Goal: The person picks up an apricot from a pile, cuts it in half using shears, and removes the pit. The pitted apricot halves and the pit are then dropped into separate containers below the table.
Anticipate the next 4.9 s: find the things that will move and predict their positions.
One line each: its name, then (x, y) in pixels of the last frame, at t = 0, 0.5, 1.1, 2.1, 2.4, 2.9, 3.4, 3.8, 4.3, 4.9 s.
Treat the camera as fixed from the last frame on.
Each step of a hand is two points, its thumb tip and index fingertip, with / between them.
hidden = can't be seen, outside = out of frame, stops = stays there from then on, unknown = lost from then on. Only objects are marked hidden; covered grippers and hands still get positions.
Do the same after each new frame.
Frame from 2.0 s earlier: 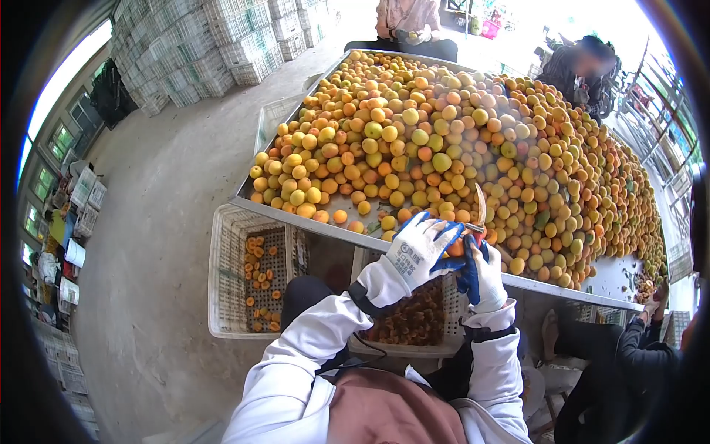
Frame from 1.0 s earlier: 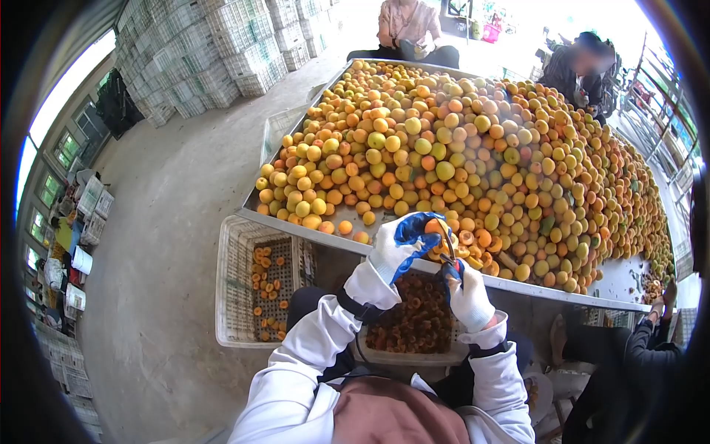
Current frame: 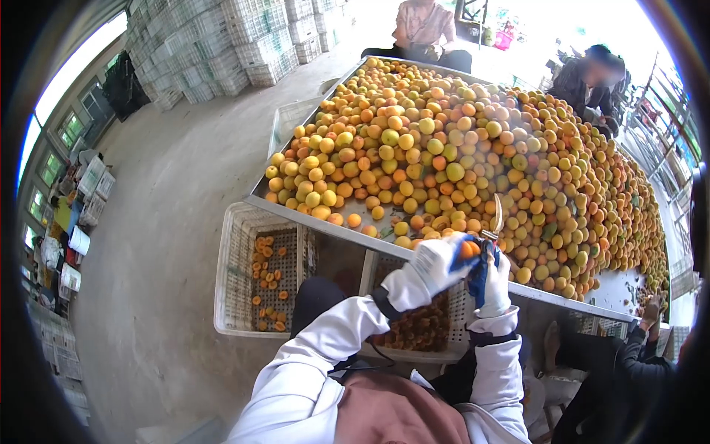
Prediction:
curved knife with red handle: (493, 230) (489, 218) (475, 211) (476, 215) (474, 217) (452, 231) (450, 235) (449, 228) (453, 226) (456, 229)
orange-red apricot: (469, 250) (428, 214) hidden hidden hidden hidden hidden hidden hidden hidden
yellow apricot: hidden hidden hidden hidden (431, 206) (443, 205) (445, 215) (443, 217) (449, 215) (452, 219)
left hand: (470, 258)/(465, 237) (432, 221)/(430, 213) (413, 231)/(418, 218) (402, 230)/(402, 218) (431, 212)/(434, 197) (445, 209)/(447, 196) (443, 217)/(447, 207) (448, 213)/(449, 214) (444, 213)/(454, 207) (454, 223)/(457, 209)
right hand: (485, 246)/(474, 248) (471, 234)/(472, 233) (468, 222)/(476, 219) (473, 234)/(480, 232) (468, 239)/(469, 235) (449, 250)/(453, 248) (444, 253)/(453, 242) (438, 248)/(435, 244) (446, 244)/(439, 250) (451, 250)/(449, 246)

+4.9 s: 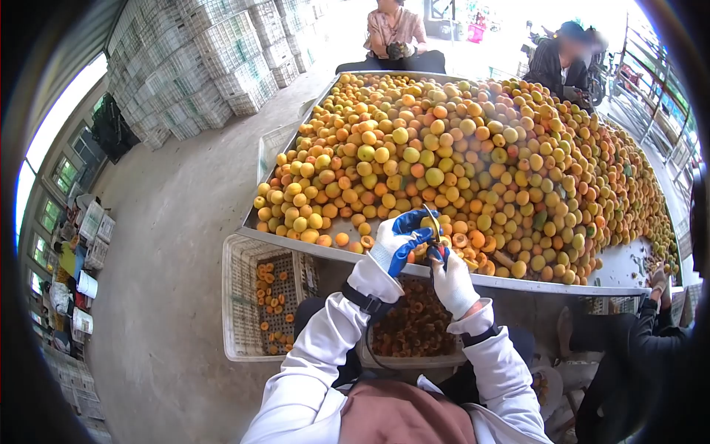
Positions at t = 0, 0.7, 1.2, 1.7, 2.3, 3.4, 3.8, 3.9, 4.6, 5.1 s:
curved knife with red handle: (436, 235) (423, 235) (469, 215) (463, 218) (454, 218) (463, 223) (453, 228) (453, 228) (440, 237) (446, 238)
yellow-orange apricot: (342, 239) (342, 239) (342, 239) (342, 239) (342, 239) (342, 239) (358, 232) (363, 230) (410, 212) (431, 212)
left hand: (430, 231)/(434, 216) (428, 226)/(430, 221) (441, 247)/(431, 204) (448, 254)/(447, 217) (417, 217)/(419, 224) (353, 211)/(350, 206) (360, 232)/(364, 218) (362, 235)/(367, 221) (406, 222)/(406, 199) (431, 222)/(426, 186)
right hand: (434, 257)/(432, 253) (424, 252)/(418, 265) (457, 237)/(452, 231) (456, 236)/(451, 248) (439, 236)/(442, 239) (453, 238)/(463, 230) (448, 243)/(457, 233) (447, 244)/(456, 234) (439, 257)/(437, 255) (443, 260)/(444, 256)

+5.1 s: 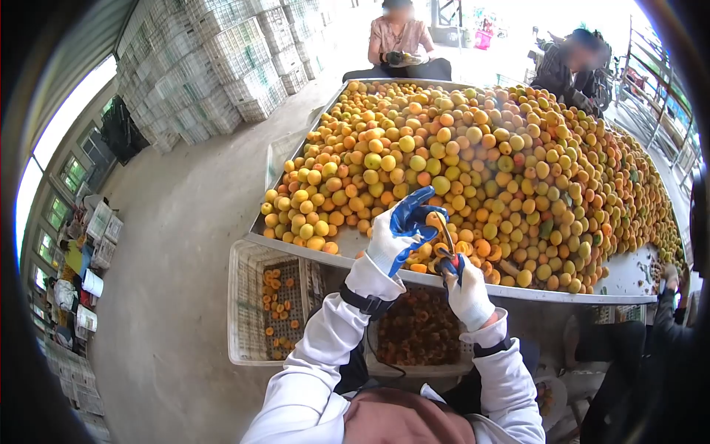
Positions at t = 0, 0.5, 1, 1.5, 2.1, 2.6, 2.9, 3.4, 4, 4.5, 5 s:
curved knife with red handle: (450, 246) (455, 241) (454, 238) (454, 238) (455, 240) (447, 241) (447, 240) (478, 229) (475, 224) (468, 235) (448, 247)
yellow-orange apricot: (435, 221) (446, 233) (443, 236) (455, 231) (465, 234) (442, 237) (442, 235) hidden hidden hidden hidden
small orange apricot: hidden (373, 234) (373, 234) (373, 234) (373, 234) (373, 234) (373, 234) (373, 234) (382, 221) (391, 209) (427, 216)
left hand: (435, 230)/(430, 195) (443, 232)/(452, 223) (445, 230)/(455, 232) (448, 231)/(453, 222) (453, 237)/(458, 228) (446, 235)/(446, 239) (443, 233)/(451, 234) (468, 276)/(460, 252) (405, 235)/(390, 219) (396, 221)/(392, 202) (425, 226)/(422, 187)
right hand: (447, 269)/(448, 265) (446, 263)/(444, 257) (445, 261)/(439, 259) (448, 260)/(445, 260) (450, 261)/(450, 258) (441, 258)/(434, 270) (442, 257)/(435, 267) (473, 245)/(464, 246) (461, 240)/(468, 235) (459, 254)/(457, 248) (447, 267)/(447, 258)

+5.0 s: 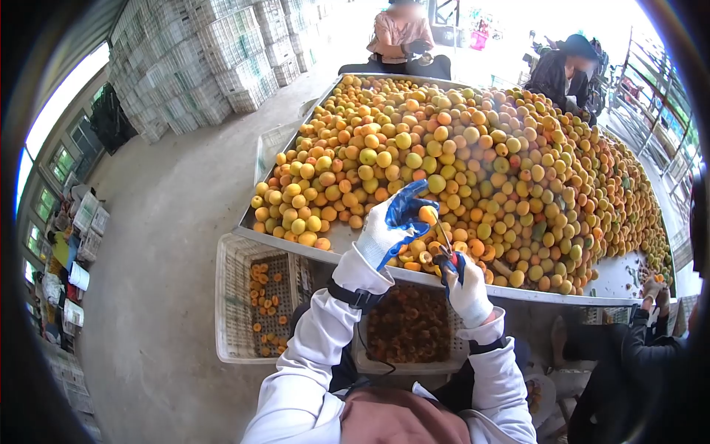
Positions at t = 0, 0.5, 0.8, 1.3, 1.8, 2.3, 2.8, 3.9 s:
curved knife with red handle: (447, 246) (449, 248) (451, 243) (445, 237) (471, 232) (480, 226) (467, 229) (488, 226)
small orange apricot: (427, 215) (439, 228) (448, 233) (449, 236) (461, 261) hidden hidden hidden
left hand: (426, 226)/(424, 186) (439, 240)/(430, 193) (446, 235)/(450, 222) (445, 231)/(452, 232) (463, 272)/(462, 245) (439, 232)/(444, 229) (362, 249)/(357, 243) (451, 207)/(456, 180)
right hand: (446, 267)/(445, 258) (442, 268)/(443, 262) (446, 264)/(446, 257) (443, 259)/(435, 272) (470, 250)/(459, 251) (463, 248)/(459, 242) (459, 244)/(465, 238) (473, 244)/(476, 236)

